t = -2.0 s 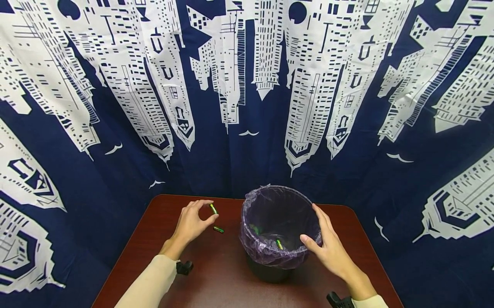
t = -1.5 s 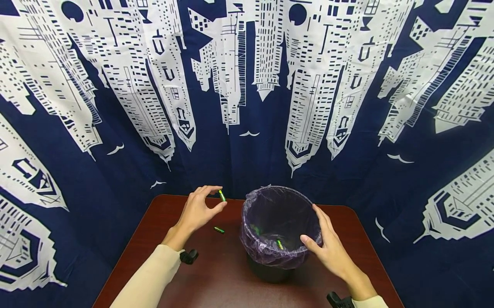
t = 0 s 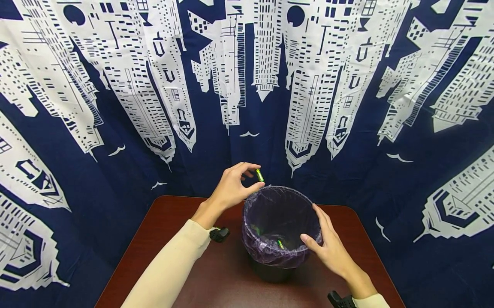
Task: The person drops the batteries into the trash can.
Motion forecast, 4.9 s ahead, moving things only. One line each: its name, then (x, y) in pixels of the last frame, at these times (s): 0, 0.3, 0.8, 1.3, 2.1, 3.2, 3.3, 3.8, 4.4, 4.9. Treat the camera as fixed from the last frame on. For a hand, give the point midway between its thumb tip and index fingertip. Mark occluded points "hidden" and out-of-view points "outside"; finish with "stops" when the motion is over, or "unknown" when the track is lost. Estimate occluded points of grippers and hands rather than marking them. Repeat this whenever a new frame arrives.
green and yellow battery: (260, 175) (268, 176) (279, 180) (275, 212) (274, 244) stops
left hand: (267, 176) (275, 176) (287, 180) (288, 181) (276, 182) (253, 190) (251, 190) (242, 195) (232, 209) (230, 220)

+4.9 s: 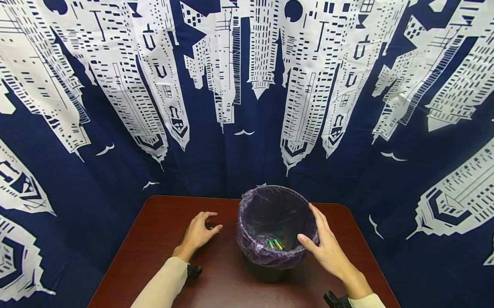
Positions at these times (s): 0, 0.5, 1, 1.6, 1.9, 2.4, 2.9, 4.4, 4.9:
green and black battery: (215, 230) (215, 230) (215, 229) (215, 230) (213, 230) (212, 232) (209, 230) (208, 206) (216, 197)
left hand: (225, 220) (224, 226) (224, 230) (224, 232) (221, 233) (221, 234) (217, 232) (216, 206) (223, 196)

